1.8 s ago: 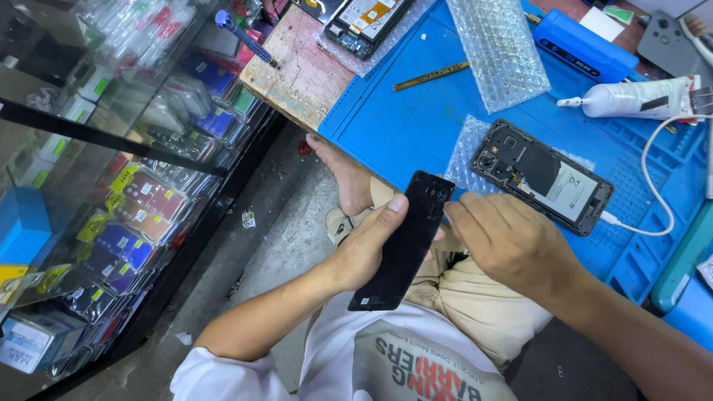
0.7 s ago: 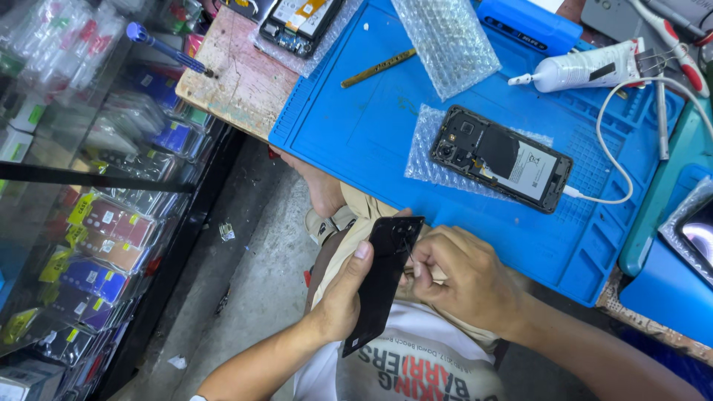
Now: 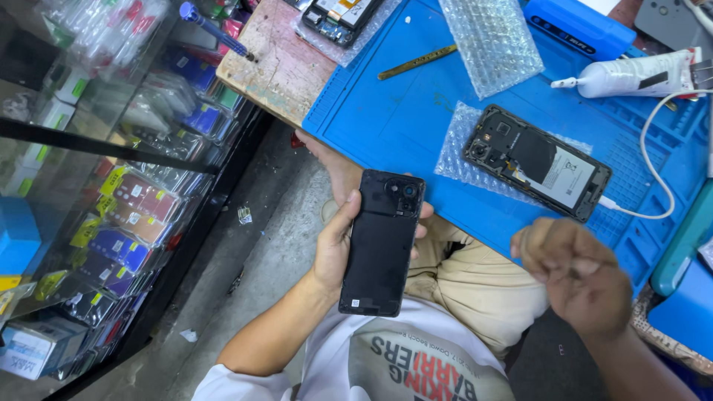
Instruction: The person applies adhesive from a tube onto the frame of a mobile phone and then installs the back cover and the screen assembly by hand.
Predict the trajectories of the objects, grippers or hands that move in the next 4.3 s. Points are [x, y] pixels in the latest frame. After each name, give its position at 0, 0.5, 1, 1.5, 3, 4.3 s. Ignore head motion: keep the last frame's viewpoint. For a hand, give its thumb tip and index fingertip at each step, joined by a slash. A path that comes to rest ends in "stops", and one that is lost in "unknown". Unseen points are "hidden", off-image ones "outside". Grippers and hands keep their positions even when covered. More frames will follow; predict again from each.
black phone back cover: [381, 243] [357, 224] [362, 279] [238, 233] [518, 171] [527, 174]
left hand: [351, 190]/[411, 191] [313, 175]/[379, 158] [359, 242]/[408, 271] [198, 219]/[231, 191] [466, 182]/[498, 115] [473, 175]/[498, 124]
right hand: [554, 266]/[558, 273] [514, 171]/[515, 153] [491, 170]/[493, 156] [391, 293]/[358, 261] [527, 218]/[576, 164] [562, 219]/[598, 169]

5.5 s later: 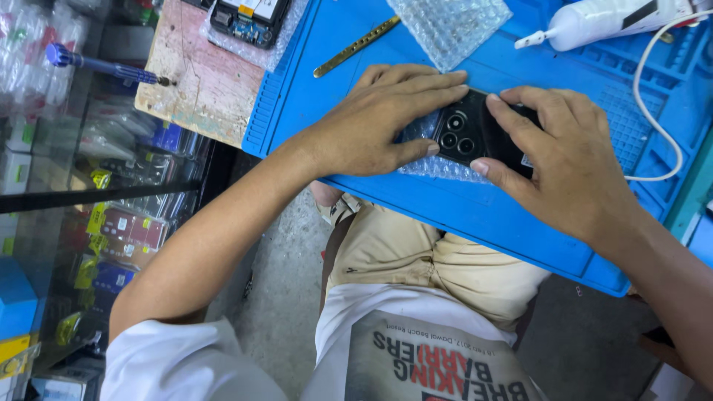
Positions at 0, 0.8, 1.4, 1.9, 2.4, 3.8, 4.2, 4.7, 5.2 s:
black phone back cover: [492, 136] [500, 150] [510, 146] [518, 139] [512, 121] hidden hidden hidden hidden
black phone frame with battery: [492, 138] [492, 138] [492, 138] [521, 144] [511, 136] [529, 68] [417, 55] [649, 6] [514, 146]
phone screen assembly: hidden hidden hidden hidden hidden hidden hidden outside [537, 149]
white charging cable: [637, 89] [637, 89] [637, 89] [637, 89] [637, 89] outside outside outside [711, 110]
left hand: [427, 156]/[463, 93] [442, 175]/[476, 106] [455, 171]/[477, 112] [460, 174]/[480, 130] [469, 158]/[489, 114] [565, 58]/[530, 29] [425, 35]/[451, 6] [574, 104]/outside [498, 195]/[560, 96]
right hand: [479, 174]/[494, 105] [537, 208]/[562, 140] [552, 212]/[586, 156] [541, 190]/[570, 133] [551, 160]/[579, 121] [607, 191]/outside [592, 169]/[608, 127] [621, 141]/[672, 84] [617, 199]/[641, 109]

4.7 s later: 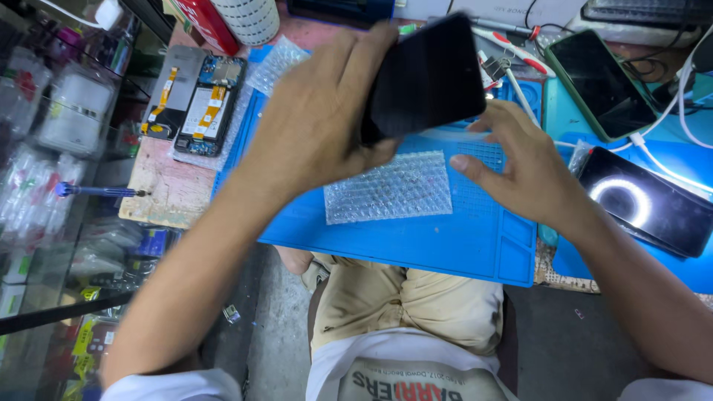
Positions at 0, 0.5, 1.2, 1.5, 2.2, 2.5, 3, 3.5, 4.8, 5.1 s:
black phone back cover: hidden hidden hidden hidden hidden hidden hidden hidden [374, 116] [382, 136]
black phone frame with battery: [384, 91] [395, 182] [389, 187] [390, 188] [393, 193] [395, 193] [394, 192] [375, 144] [372, 114] [378, 131]
phone screen assembly: [407, 85] [414, 180] [404, 186] [404, 186] [407, 192] [410, 192] [408, 191] hidden hidden hidden
white charging cable: [462, 135] [482, 133] [399, 137] [399, 137] [399, 137] [399, 137] [399, 137] [422, 142] [412, 138] [417, 137]
left hand: [393, 143]/[384, 26] [401, 217]/[414, 144] [392, 221]/[400, 155] [387, 219]/[393, 157] [383, 224]/[389, 165] [387, 225]/[390, 166] [392, 226]/[404, 151] [398, 135]/[411, 130] [366, 73]/[409, 98] [392, 99]/[413, 126]
right hand: [457, 163]/[473, 125] [484, 204]/[475, 143] [447, 220]/[443, 156] [443, 220]/[436, 157] [443, 226]/[441, 163] [441, 229]/[442, 165] [440, 233]/[443, 150] [436, 108]/[443, 84] [397, 89]/[420, 50] [424, 88]/[424, 86]

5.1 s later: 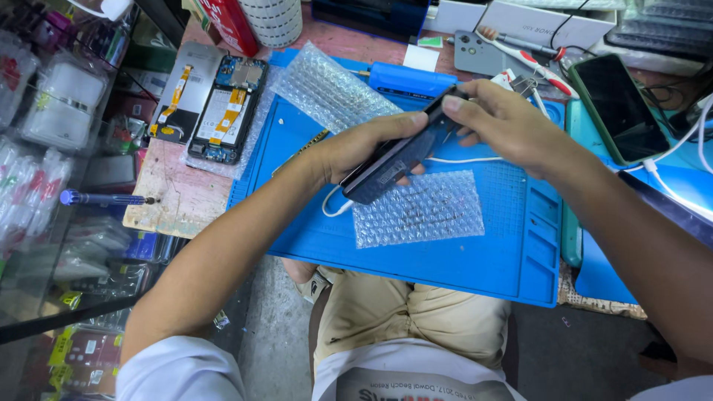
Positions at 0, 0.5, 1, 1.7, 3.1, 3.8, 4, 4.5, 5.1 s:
black phone frame with battery: [399, 145] [426, 208] [420, 201] [419, 214] stops
phone screen assembly: hidden [442, 210] [429, 200] [320, 205] [330, 220] [342, 223] [344, 222] [349, 218] [340, 209]
red protective film: hidden hidden hidden hidden hidden hidden hidden [371, 224] [417, 86]
left hand: [421, 115]/[435, 141] [445, 245]/[464, 174] [428, 244]/[434, 157] [337, 258]/[294, 166] [342, 263]/[342, 186] [351, 259]/[358, 188] [353, 258]/[356, 178] [352, 262]/[359, 180] [348, 254]/[351, 168]
right hand: [452, 105]/[447, 101] [468, 247]/[469, 168] [471, 246]/[483, 158] [333, 234]/[334, 201] [371, 235]/[374, 219] [364, 254]/[362, 239] [364, 251]/[364, 238] [383, 234]/[390, 223] [432, 100]/[417, 61]

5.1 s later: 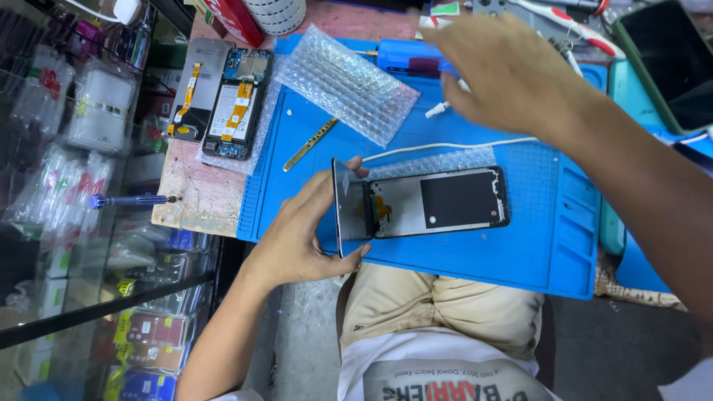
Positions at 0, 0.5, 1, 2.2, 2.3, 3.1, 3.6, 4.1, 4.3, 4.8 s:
phone screen assembly: [352, 208] [356, 209] [361, 214] [347, 210] [345, 209] [359, 195] [339, 212] [337, 208] [334, 211] [340, 216]
white adhesive tube with binder clip: [513, 80] [525, 66] [513, 81] [649, 20] [616, 40] [580, 23] [559, 13] outside [574, 9] [480, 96]
small white tube cap: [436, 110] [426, 107] [418, 143] stops
red protective film: [432, 67] [424, 90] [466, 178] [466, 178] [466, 178] [466, 178] [455, 83] [557, 54] [486, 79] [405, 94]
left hand: [363, 253]/[361, 165] [363, 255]/[357, 164] [369, 256]/[362, 161] [359, 254]/[347, 162] [360, 253]/[348, 162] [369, 256]/[349, 166] [356, 258]/[345, 172] stops
right hand: [451, 80]/[433, 38] [440, 113]/[438, 98] [522, 52]/[537, 40] [645, 31]/outside [625, 44]/[626, 9] unknown

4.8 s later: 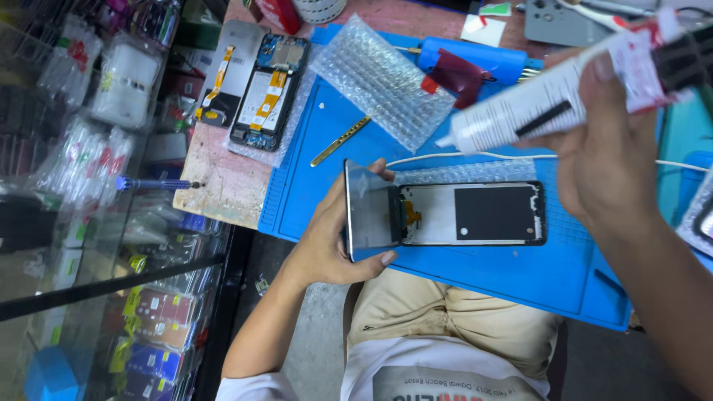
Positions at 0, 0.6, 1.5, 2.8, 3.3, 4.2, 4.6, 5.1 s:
phone screen assembly: [373, 212] [365, 209] [366, 206] [362, 211] [358, 210] [351, 213] stops
white adhesive tube with binder clip: [557, 98] [509, 172] [501, 179] [516, 196] [531, 197] [556, 197] [567, 197] [577, 198]
left hand: [388, 258]/[379, 166] [386, 257]/[378, 176] [387, 257]/[379, 184] [385, 256]/[389, 201] [386, 255]/[375, 176] [382, 253]/[371, 176] [381, 251]/[369, 173] [381, 250]/[366, 170]
right hand: [607, 71]/[557, 77] [544, 153]/[521, 145] [529, 162]/[512, 156] [544, 184]/[528, 176] [560, 187]/[544, 177] [585, 188]/[568, 181] [601, 189]/[586, 173] [614, 186]/[593, 179]

